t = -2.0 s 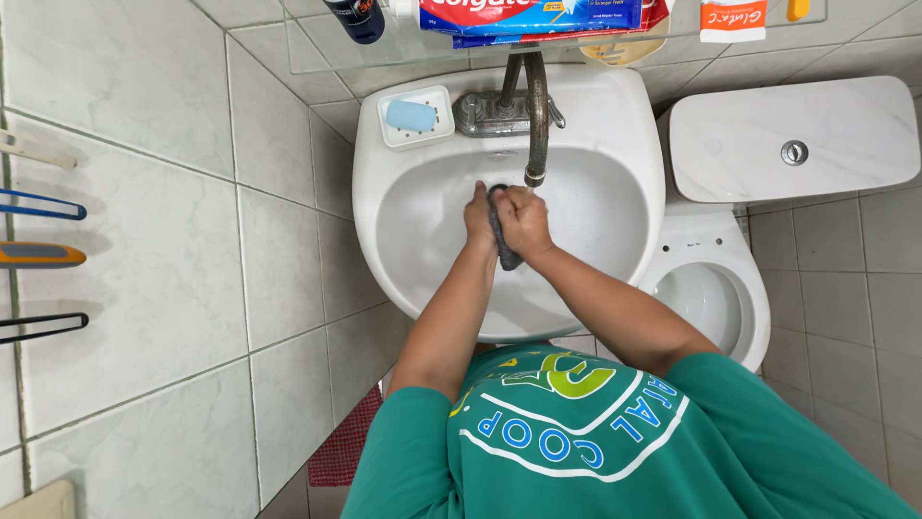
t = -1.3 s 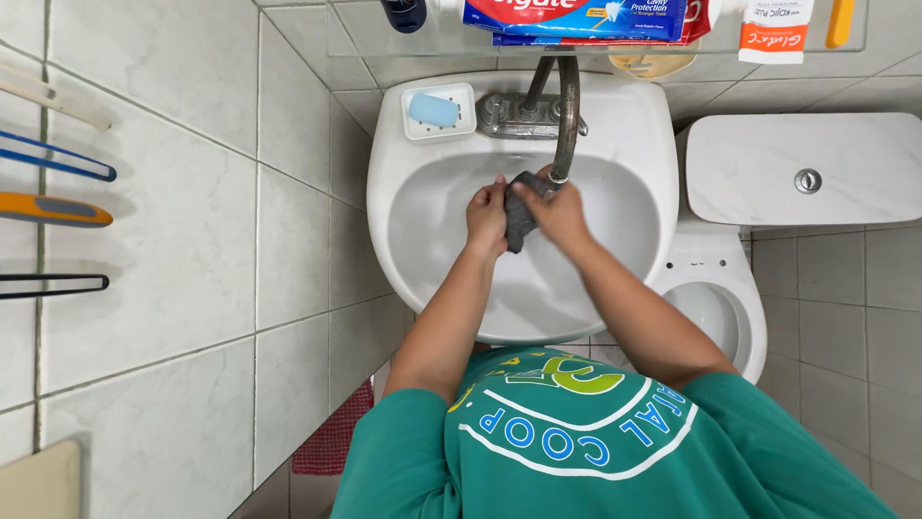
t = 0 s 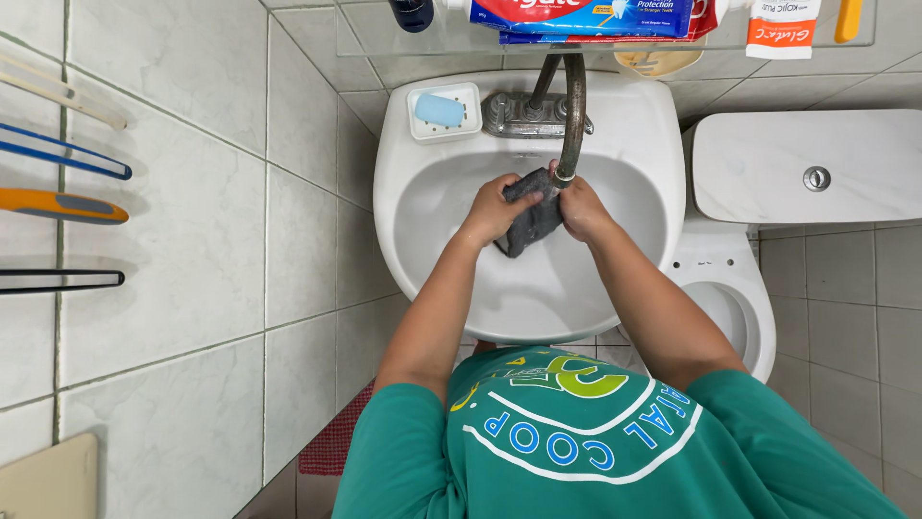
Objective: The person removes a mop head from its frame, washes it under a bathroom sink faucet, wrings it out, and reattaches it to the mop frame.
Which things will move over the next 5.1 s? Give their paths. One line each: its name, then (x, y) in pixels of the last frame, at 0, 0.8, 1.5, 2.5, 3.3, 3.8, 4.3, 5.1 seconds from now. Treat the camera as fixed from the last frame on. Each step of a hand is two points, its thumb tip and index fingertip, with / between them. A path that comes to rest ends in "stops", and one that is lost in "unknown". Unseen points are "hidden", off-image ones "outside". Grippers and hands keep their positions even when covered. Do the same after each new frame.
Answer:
dark gray mop cloth: (530, 212) (526, 212) (521, 199) (534, 214) (530, 208) (526, 204) (541, 217) (520, 186)
left hand: (541, 196)/(532, 192) (509, 177)/(530, 185) (521, 182)/(522, 184) (524, 187)/(536, 192) (528, 178)/(528, 184) (517, 163)/(528, 177) (520, 168)/(537, 187) (506, 168)/(510, 171)
right hand: (556, 165)/(538, 184) (531, 180)/(529, 188) (528, 212)/(526, 199) (538, 177)/(538, 190) (559, 182)/(560, 172) (535, 181)/(541, 196) (541, 174)/(540, 186) (540, 210)/(547, 205)

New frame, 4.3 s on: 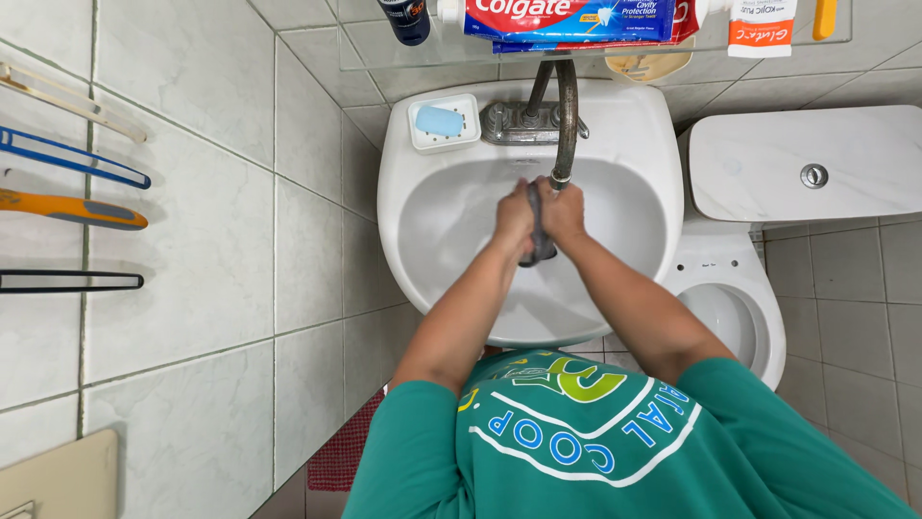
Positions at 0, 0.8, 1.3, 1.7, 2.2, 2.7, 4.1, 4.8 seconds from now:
dark gray mop cloth: (537, 226) (514, 198) (524, 212) (513, 209) (522, 218) (513, 188) (501, 189) (505, 187)
left hand: (514, 179)/(532, 197) (499, 181)/(504, 184) (499, 182)/(517, 192) (495, 190)/(502, 192) (525, 218)/(514, 192) (500, 165)/(523, 176) (493, 179)/(495, 175) (507, 177)/(527, 185)
right hand: (534, 184)/(534, 196) (536, 219)/(543, 214) (530, 186)/(532, 199) (532, 160)/(537, 192) (513, 212)/(510, 185) (508, 190)/(515, 187) (507, 191)/(515, 189) (515, 179)/(524, 191)

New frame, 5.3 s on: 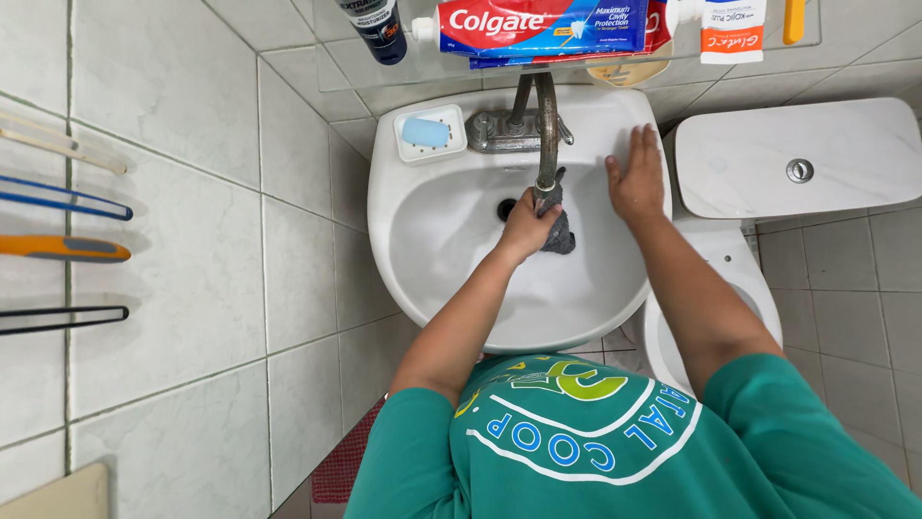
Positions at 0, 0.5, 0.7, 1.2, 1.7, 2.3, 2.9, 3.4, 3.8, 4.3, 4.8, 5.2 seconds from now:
dark gray mop cloth: (556, 228) (544, 233) (538, 237) (523, 228) (524, 254) (528, 222) (503, 199) (508, 211) (512, 212) (523, 226) (518, 198) (523, 204)
left hand: (559, 206)/(548, 195) (541, 211)/(529, 200) (538, 218)/(529, 202) (506, 184)/(520, 196) (502, 176)/(524, 187) (516, 200)/(521, 188) (502, 191)/(514, 194) (501, 188)/(517, 195) (503, 197)/(509, 201) (522, 209)/(521, 197) (522, 215)/(499, 162) (541, 227)/(533, 216)
right hand: (610, 161)/(639, 131) (563, 190)/(572, 155) (558, 204)/(551, 180) (524, 192)/(533, 198) (514, 187)/(521, 198) (525, 200)/(520, 192) (505, 197)/(520, 204) (518, 189)/(525, 199) (519, 192)/(525, 174) (514, 219)/(509, 181) (517, 190)/(519, 182) (536, 163)/(529, 164)

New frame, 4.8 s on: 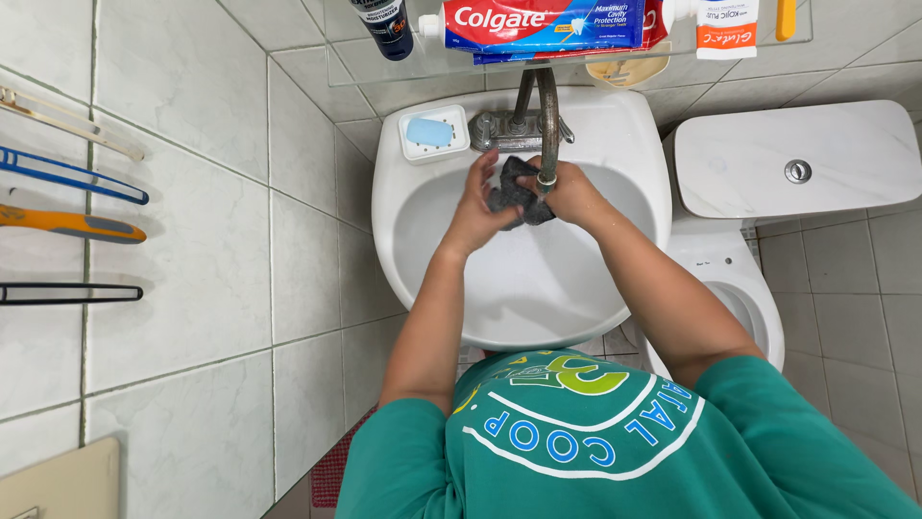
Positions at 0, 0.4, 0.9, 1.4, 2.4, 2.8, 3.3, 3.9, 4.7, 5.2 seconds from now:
dark gray mop cloth: (519, 193) (524, 200) (509, 214) (517, 211) (500, 169) (537, 211) (525, 204) stops
left hand: (522, 210)/(499, 156) (542, 223)/(533, 212) (513, 171)/(509, 172) (535, 192)/(528, 163) (527, 173)/(503, 153) (552, 226)/(551, 194) (520, 182)/(527, 174) (519, 176)/(530, 184) (521, 174)/(513, 157) (536, 168)/(529, 147)
right hand: (518, 185)/(519, 177) (537, 158)/(529, 159) (533, 216)/(531, 209) (505, 233)/(508, 224) (534, 197)/(532, 196) (539, 180)/(527, 189) (530, 170)/(533, 195) (531, 173)/(532, 179) (539, 172)/(524, 176) (509, 235)/(518, 223)

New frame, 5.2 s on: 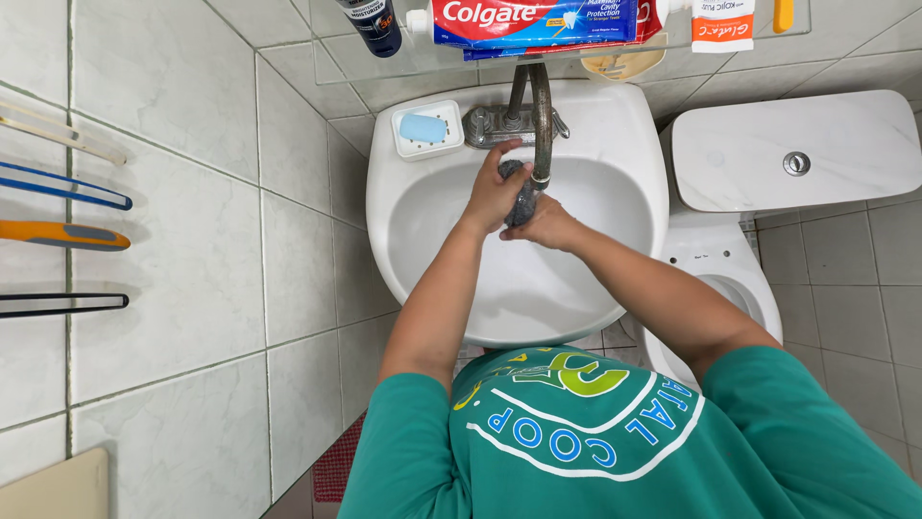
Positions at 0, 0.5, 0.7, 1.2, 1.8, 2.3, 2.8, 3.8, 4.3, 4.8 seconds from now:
dark gray mop cloth: (520, 198) (525, 200) (527, 195) (516, 189) (528, 224) (518, 221) (530, 217) (540, 216) stops
left hand: (529, 169)/(522, 148) (529, 164)/(507, 145) (552, 192)/(528, 139) (527, 173)/(528, 193) (530, 190)/(537, 188) (531, 202)/(520, 181) (542, 194)/(538, 179) (554, 201)/(548, 176) (557, 209)/(554, 185) (552, 205)/(551, 186)
right hand: (505, 236)/(514, 224) (515, 222)/(518, 208) (517, 226)/(517, 222) (514, 233)/(518, 231) (579, 182)/(576, 182) (521, 269)/(517, 275) (516, 245)/(513, 237) (520, 281)/(519, 252) (498, 257)/(492, 242) (528, 271)/(542, 253)

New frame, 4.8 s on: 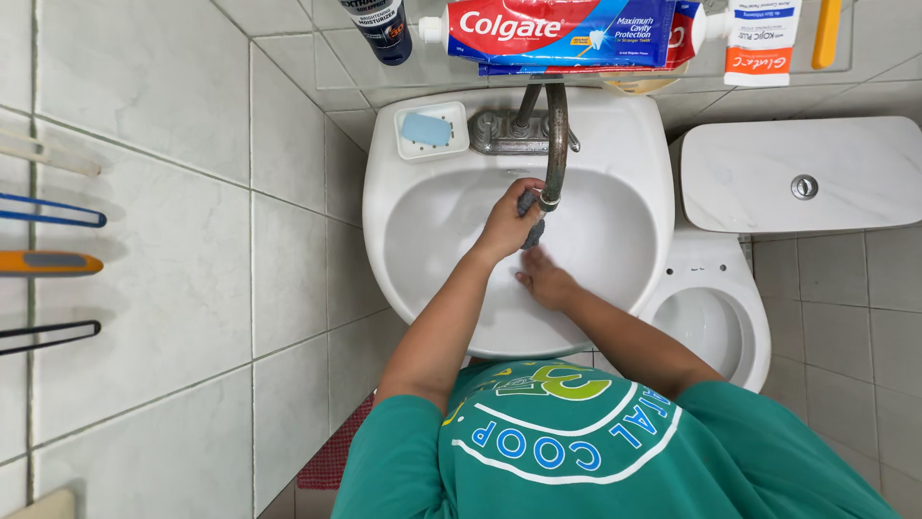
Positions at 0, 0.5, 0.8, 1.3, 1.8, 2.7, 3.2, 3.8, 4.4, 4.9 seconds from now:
dark gray mop cloth: (532, 218) (530, 228) (520, 211) (531, 204) (525, 202) (532, 252) (514, 220) (520, 219) (521, 215) (523, 210)
left hand: (542, 208)/(542, 188) (542, 205)/(534, 186) (522, 175)/(516, 166) (553, 202)/(533, 150) (535, 174)/(537, 191) (527, 189)/(523, 194) (484, 206)/(482, 195) (525, 226)/(521, 210) (530, 186)/(526, 159) (548, 216)/(534, 195)
right hand: (519, 270)/(533, 252) (531, 226)/(506, 234) (506, 241)/(521, 199) (518, 237)/(516, 229) (510, 232)/(518, 228) (531, 193)/(532, 194) (538, 228)/(540, 227) (552, 176)/(539, 188) (506, 242)/(520, 205) (553, 202)/(554, 167)

